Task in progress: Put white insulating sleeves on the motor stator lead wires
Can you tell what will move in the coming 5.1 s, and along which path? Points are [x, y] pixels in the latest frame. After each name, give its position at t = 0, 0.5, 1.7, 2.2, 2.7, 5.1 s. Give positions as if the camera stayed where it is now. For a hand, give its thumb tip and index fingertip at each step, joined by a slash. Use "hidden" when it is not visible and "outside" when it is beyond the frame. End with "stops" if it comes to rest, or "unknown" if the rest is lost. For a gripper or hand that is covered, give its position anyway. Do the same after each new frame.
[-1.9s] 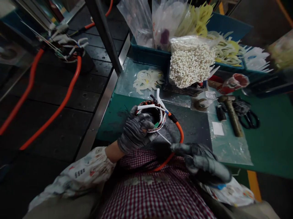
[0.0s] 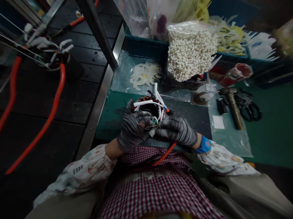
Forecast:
white cable tie: hidden hidden [182, 69] [173, 129] [154, 131] [154, 130]
left hand: [155, 127]/[154, 124] [151, 127]/[151, 125] [150, 126]/[148, 123] [150, 122]/[147, 122] [152, 126]/[149, 123] [153, 127]/[152, 124]
right hand: [159, 137]/[154, 135] [163, 99]/[161, 93] [171, 65]/[173, 64] [199, 121]/[193, 124] [158, 140]/[157, 135] [153, 134]/[153, 131]

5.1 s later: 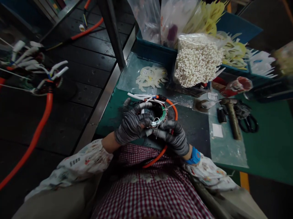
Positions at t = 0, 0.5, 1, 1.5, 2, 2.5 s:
motor stator with orange cable and white sleeves: [155, 114] [153, 114] [152, 114] [155, 124] [163, 131] [172, 126]
white cable tie: [171, 106] [169, 106] [172, 118] [174, 131] [175, 146] [187, 135]
white cable tie: [156, 131] [155, 130] [155, 129] [162, 151] [170, 164] [175, 154]
small white glue bottle: [207, 105] [207, 105] [208, 105] [164, 143] [169, 150] [183, 144]
left hand: [154, 129]/[153, 125] [147, 129]/[146, 121] [152, 106]/[153, 95] [152, 119]/[150, 104] [156, 139]/[165, 125] [176, 125]/[178, 114]
right hand: [155, 135]/[155, 132] [183, 106]/[180, 106] [209, 103]/[211, 105] [163, 146]/[162, 139] [164, 149]/[164, 144] [177, 142]/[179, 143]

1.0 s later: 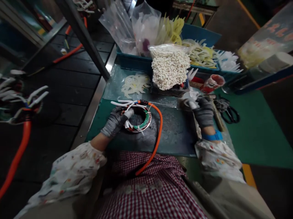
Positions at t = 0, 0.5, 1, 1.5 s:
motor stator with orange cable and white sleeves: [138, 118] [141, 128] [145, 133] [154, 127]
white cable tie: [156, 119] [160, 131] [157, 145] [169, 133]
white cable tie: [141, 132] [150, 153] [153, 163] [159, 153]
small white glue bottle: [191, 103] [153, 145] [156, 150] [169, 142]
left hand: [135, 110]/[137, 100] [136, 123]/[134, 109] [140, 142]/[146, 127] [157, 125]/[160, 114]
right hand: [190, 101]/[193, 102] [152, 148]/[151, 141] [151, 150]/[151, 145] [164, 142]/[167, 142]

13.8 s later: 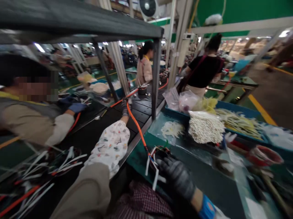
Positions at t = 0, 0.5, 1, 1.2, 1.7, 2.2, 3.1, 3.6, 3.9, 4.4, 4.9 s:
motor stator with orange cable and white sleeves: [161, 159] [170, 162] [173, 164] [172, 166] [168, 165] [169, 163] [176, 163] [175, 155] [180, 159] [172, 156] [172, 157]
right hand: [155, 173]/[153, 162] [198, 175]/[192, 171] [195, 182]/[194, 168] [177, 180]/[173, 168] unknown

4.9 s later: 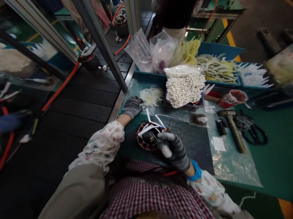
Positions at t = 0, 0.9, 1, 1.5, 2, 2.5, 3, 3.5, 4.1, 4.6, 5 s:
motor stator with orange cable and white sleeves: [150, 135] [150, 134] [149, 134] [152, 135] [150, 134] [152, 134] [156, 142] [156, 146] [153, 147] [158, 149] [160, 151]
left hand: [144, 106]/[142, 102] [139, 103]/[139, 102] [137, 105]/[139, 103] [146, 145]/[155, 145] [148, 151]/[150, 147] [125, 133]/[132, 125] [154, 166]/[161, 130] [149, 161]/[154, 132] [148, 158]/[150, 133] [157, 159]/[161, 137] [156, 159]/[166, 140]
right hand: [160, 143]/[158, 135] [152, 167]/[149, 146] [150, 166]/[145, 149] [190, 123]/[182, 126] [154, 147]/[151, 136] [145, 141]/[145, 137] [152, 152]/[147, 149] [152, 158]/[145, 155] [151, 158]/[145, 155] [162, 149]/[161, 134] [157, 160]/[158, 140]

